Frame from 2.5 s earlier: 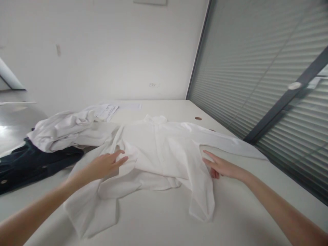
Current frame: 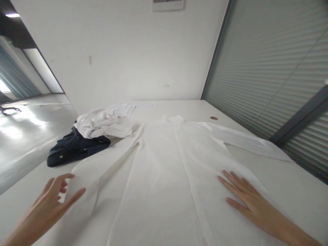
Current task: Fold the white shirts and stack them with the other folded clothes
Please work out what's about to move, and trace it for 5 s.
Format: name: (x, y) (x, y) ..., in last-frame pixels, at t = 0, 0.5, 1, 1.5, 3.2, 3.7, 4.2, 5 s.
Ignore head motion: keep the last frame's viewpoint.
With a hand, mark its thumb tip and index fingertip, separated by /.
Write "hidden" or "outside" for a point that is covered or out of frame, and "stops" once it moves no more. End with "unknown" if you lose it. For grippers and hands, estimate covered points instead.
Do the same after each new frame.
white long-sleeved shirt: (177, 174) (179, 182) (180, 187) stops
white button-up shirt: (97, 123) (97, 123) (97, 123) (97, 123) (94, 115) (184, 88) (195, 174) (191, 181)

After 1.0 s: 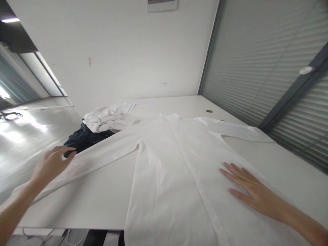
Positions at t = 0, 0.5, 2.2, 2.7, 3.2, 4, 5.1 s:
white button-up shirt: (102, 118) (102, 118) (101, 112) (177, 83) (190, 155) (187, 161) (174, 161)
right hand: (229, 192)/(220, 170) (202, 140)/(200, 135) (191, 130)/(193, 126) (185, 119)/(178, 115) (210, 145)/(208, 145) (216, 147)/(211, 140) (198, 160)/(196, 160)

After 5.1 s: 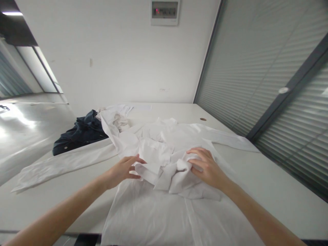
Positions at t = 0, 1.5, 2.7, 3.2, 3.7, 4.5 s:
white button-up shirt: (167, 164) (158, 164) (144, 99) (161, 122) (177, 144) (167, 163)
left hand: (140, 156)/(144, 165) (153, 182)/(143, 168) (122, 109)/(123, 108) unknown
right hand: (190, 165)/(187, 165) (125, 127)/(126, 128) (171, 29)/(175, 33) unknown

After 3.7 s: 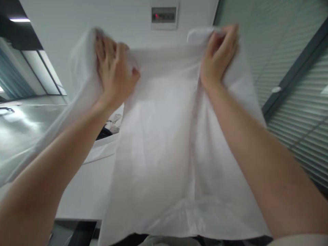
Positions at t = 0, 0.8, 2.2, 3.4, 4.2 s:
white button-up shirt: (174, 140) (166, 160) (165, 158) (183, 171) (186, 167)
left hand: (133, 73)/(125, 52) (156, 123)/(156, 125) (158, 123)/(157, 120) (193, 137)/(195, 134) (189, 136)/(190, 133)
right hand: (207, 51)/(210, 49) (176, 120)/(176, 119) (176, 118)/(178, 117) (254, 190)/(255, 187) (289, 115)/(287, 110)

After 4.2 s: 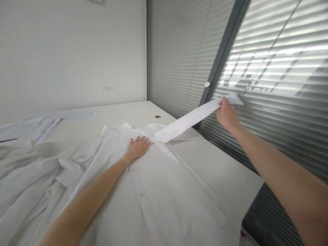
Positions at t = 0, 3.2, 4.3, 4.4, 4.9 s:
white button-up shirt: (151, 188) (145, 180) (144, 181) (144, 181) (144, 185)
left hand: (148, 144)/(149, 139) (154, 147)/(152, 138) (157, 150)/(154, 139) (156, 150)/(154, 139) (162, 162)/(164, 152)
right hand: (220, 107)/(218, 103) (186, 127)/(186, 127) (170, 128)/(171, 128) (170, 127)/(171, 127) (170, 146)/(166, 141)

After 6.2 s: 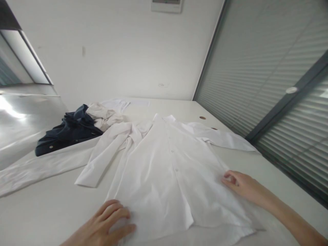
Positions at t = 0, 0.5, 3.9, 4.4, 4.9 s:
white button-up shirt: (169, 174) (172, 181) (171, 168) (170, 165) (172, 162)
left hand: (120, 244)/(136, 227) (112, 234)/(122, 230) (8, 172)/(1, 169) (12, 179)/(8, 175) (15, 172)/(8, 176)
right hand: (221, 178)/(224, 180) (238, 201)/(249, 214) (132, 128)/(133, 129) (143, 131)/(142, 130) (137, 123)/(138, 123)

